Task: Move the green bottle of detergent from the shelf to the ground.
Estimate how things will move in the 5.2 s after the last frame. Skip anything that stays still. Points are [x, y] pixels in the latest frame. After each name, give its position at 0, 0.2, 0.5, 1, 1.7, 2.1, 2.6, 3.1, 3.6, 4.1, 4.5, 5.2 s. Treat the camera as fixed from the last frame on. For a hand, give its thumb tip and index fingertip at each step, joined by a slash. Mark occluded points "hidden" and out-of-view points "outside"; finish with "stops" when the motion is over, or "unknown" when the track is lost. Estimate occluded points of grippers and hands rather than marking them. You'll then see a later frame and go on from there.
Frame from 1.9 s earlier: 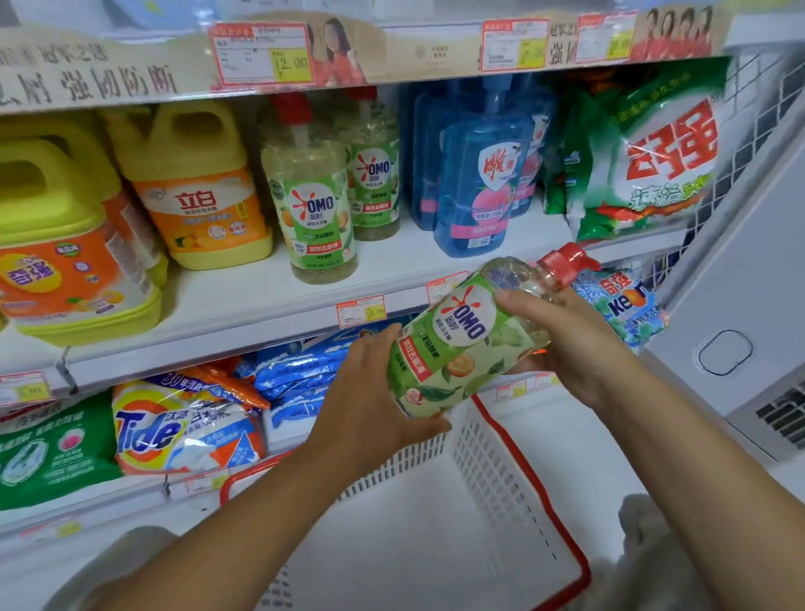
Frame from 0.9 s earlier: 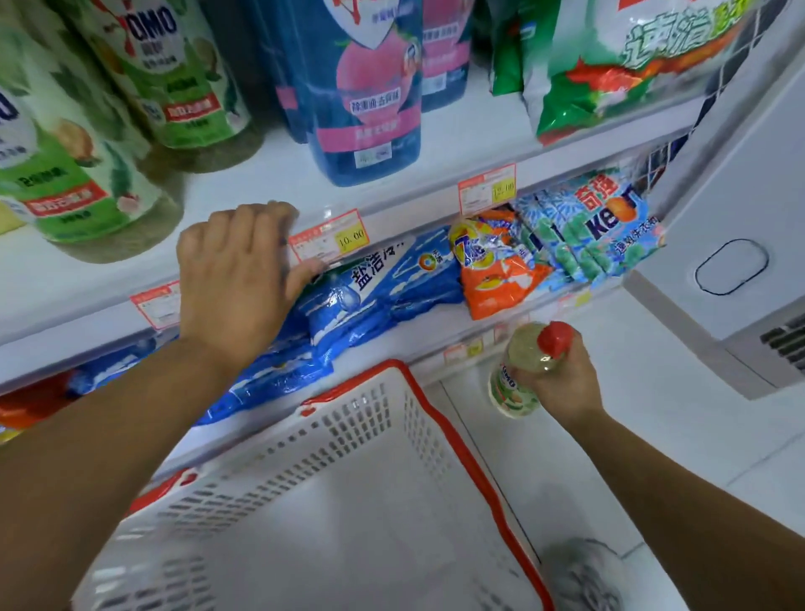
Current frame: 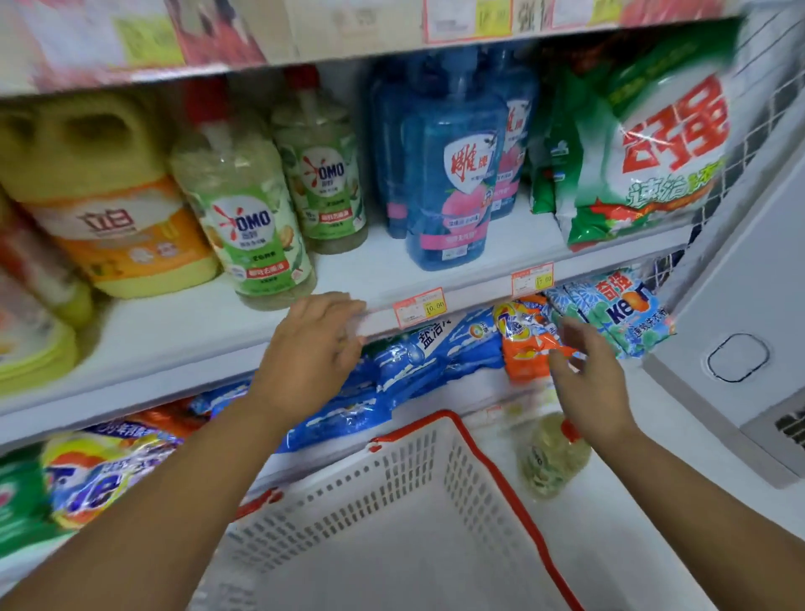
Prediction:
green OMO detergent bottle with red pump: [245, 214] [245, 214] [258, 218] [277, 235] [442, 360] [432, 376] [441, 382] [443, 384] [502, 374] [633, 465] [603, 501] [588, 468]
left hand: [354, 340]/[358, 302] [268, 346]/[262, 308] [247, 335]/[228, 301] [256, 335]/[210, 270] [430, 549]/[396, 408] [426, 509]/[394, 401] [383, 516]/[383, 427] [385, 542]/[386, 415] [490, 524]/[451, 414] [550, 501]/[509, 436] [539, 507]/[505, 453] [500, 472]/[475, 408]
right hand: [551, 353]/[558, 321] [369, 280]/[378, 245] [201, 222]/[272, 137] [192, 186]/[289, 162] [415, 357]/[483, 283] [399, 384]/[438, 303] [443, 381]/[446, 297] [444, 408]/[463, 312] [536, 385]/[539, 335] [636, 472]/[664, 417] [600, 495]/[629, 458] [637, 445]/[659, 392]

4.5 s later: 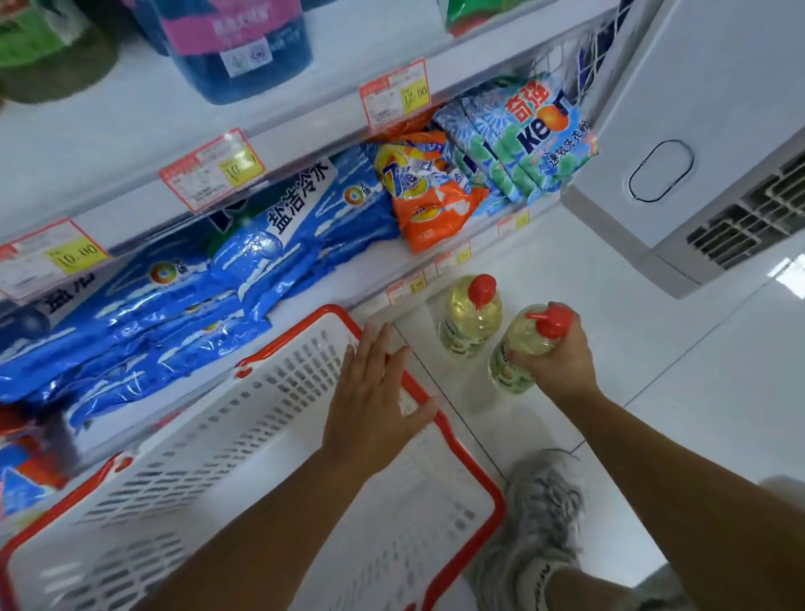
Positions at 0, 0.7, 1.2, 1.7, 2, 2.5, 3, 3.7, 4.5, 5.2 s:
green OMO detergent bottle with red pump: [525, 348] [508, 335] stops
green OMO detergent bottle with red pump: [44, 31] [44, 31] [44, 31] outside outside outside [132, 332] [83, 384] [46, 387] [333, 363]
left hand: [439, 395]/[405, 339] [369, 384]/[339, 304] outside outside outside outside outside/[6, 441] outside/[8, 386] [109, 558]/outside [339, 538]/[254, 350]
right hand: [512, 356]/[541, 313] [543, 304]/[571, 233] outside outside outside outside unknown

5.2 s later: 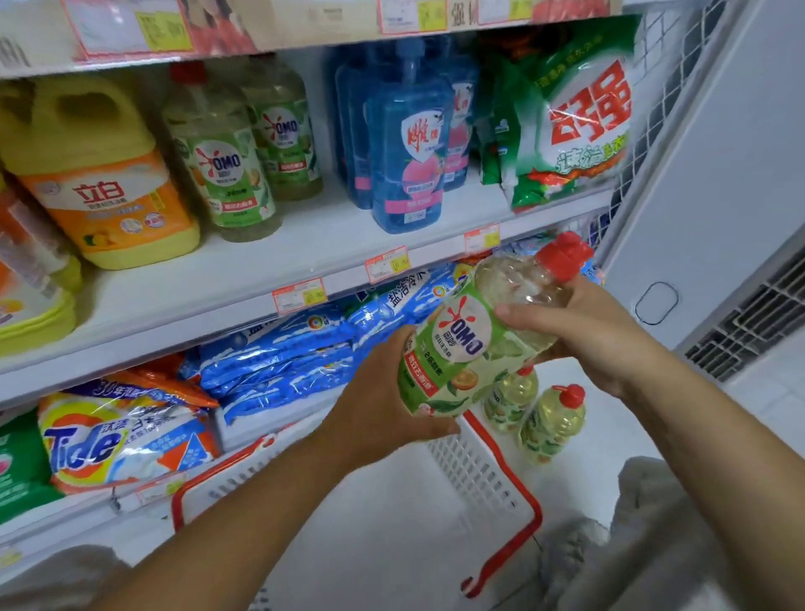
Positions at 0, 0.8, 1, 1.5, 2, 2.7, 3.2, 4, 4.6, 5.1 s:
green OMO detergent bottle with red pump: [481, 330] [486, 403] [469, 405] stops
green OMO detergent bottle with red pump: [223, 160] [223, 160] [223, 160] [223, 160] [223, 160] [225, 174] [229, 270] [333, 327] [310, 343] [323, 340]
left hand: [465, 426]/[430, 336] [477, 443]/[456, 412] [470, 447]/[438, 393] [444, 430]/[417, 379] [243, 305]/[202, 264] [239, 301]/[210, 262] [267, 389]/[262, 322] [331, 428]/[318, 331] [314, 437]/[300, 351] [330, 441]/[320, 356]
right hand: [491, 323]/[500, 282] [475, 418]/[491, 373] [456, 421]/[473, 376] [481, 412]/[474, 378] [301, 241]/[291, 220] [211, 215]/[248, 169] [222, 323]/[260, 279] [350, 300]/[363, 242] [337, 320]/[345, 258] [346, 312]/[364, 253]

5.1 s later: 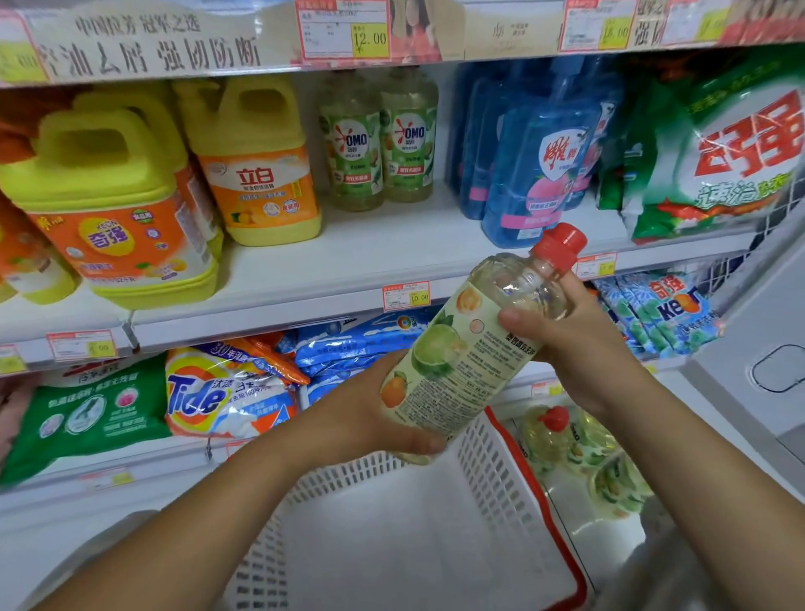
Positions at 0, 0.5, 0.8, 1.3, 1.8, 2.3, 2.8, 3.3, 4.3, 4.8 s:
green OMO detergent bottle with red pump: [470, 346] [483, 336] [486, 342] [501, 353] [629, 401] [601, 485] [591, 482] [587, 494] stops
left hand: [442, 446]/[437, 359] [453, 431]/[421, 326] [454, 445]/[441, 348] [459, 447]/[448, 352] [558, 455]/[536, 403] [544, 475]/[509, 417] [538, 466]/[507, 411] [411, 300]/[385, 248] [364, 277]/[336, 270] [367, 283]/[339, 270]
right hand: [495, 322]/[506, 266] [495, 313]/[511, 269] [516, 333]/[518, 264] [540, 324]/[535, 296] [621, 394]/[655, 347] [579, 488]/[609, 460] [565, 500]/[592, 465] [524, 326]/[544, 288] [405, 191]/[436, 165] [385, 187]/[429, 155]

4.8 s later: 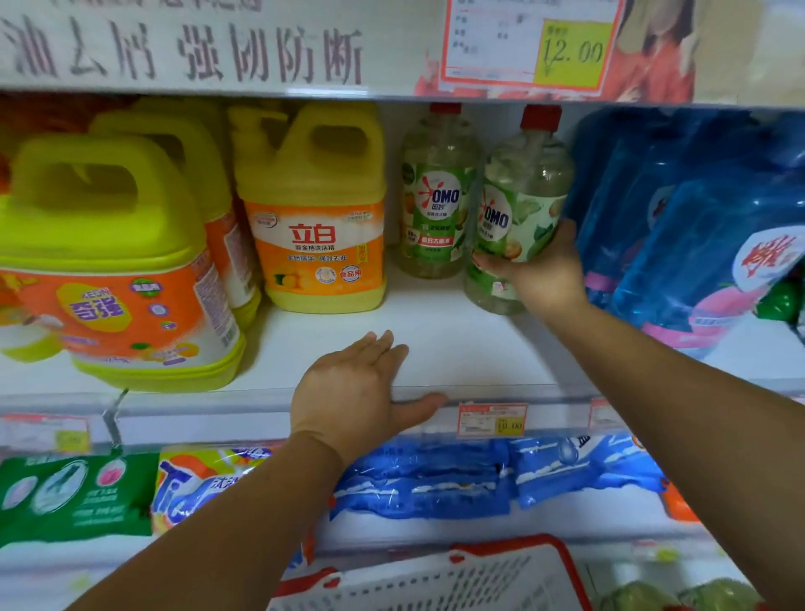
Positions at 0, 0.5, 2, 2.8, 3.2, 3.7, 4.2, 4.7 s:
green OMO detergent bottle with red pump: [518, 217] [644, 400] outside outside outside outside outside outside
left hand: [438, 396]/[398, 360] [621, 609]/[555, 438] outside/[562, 594] outside/[563, 579] outside outside/[581, 551] outside outside
right hand: [474, 260]/[535, 224] [549, 416]/[560, 364] outside/[759, 512] outside unknown

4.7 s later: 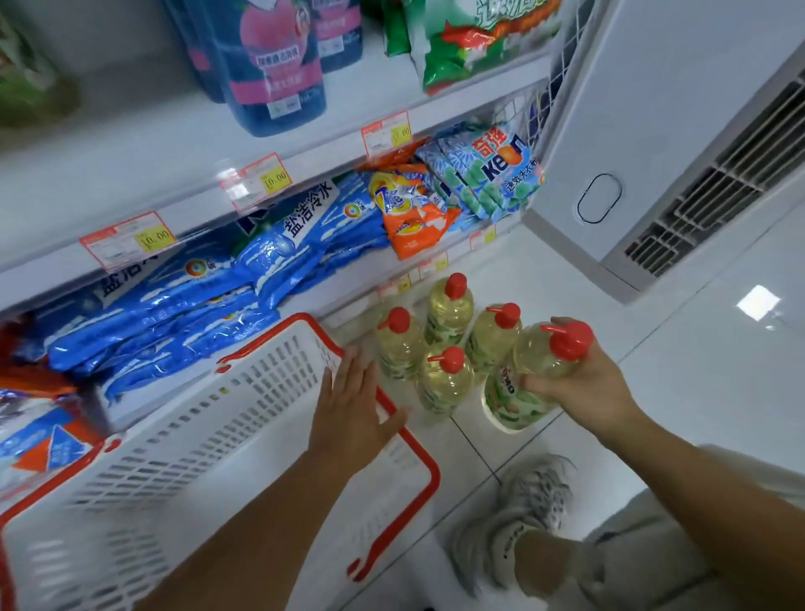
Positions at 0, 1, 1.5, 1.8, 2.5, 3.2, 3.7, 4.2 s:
green OMO detergent bottle with red pump: [531, 374] [457, 421] stops
green OMO detergent bottle with red pump: [25, 76] [25, 76] [25, 76] [25, 76] outside [116, 285] [149, 298] [146, 326]
left hand: [412, 402]/[371, 349] [265, 302]/[225, 247] [18, 257]/outside [28, 261]/[5, 244] [31, 265]/outside [124, 497]/[7, 395] [123, 470]/[68, 367] [46, 490]/[73, 368]
right hand: [512, 379]/[542, 325] [413, 321]/[415, 268] [16, 108]/[18, 38] outside/[15, 2] outside outside/[112, 130] outside/[135, 167] [72, 259]/[101, 177]

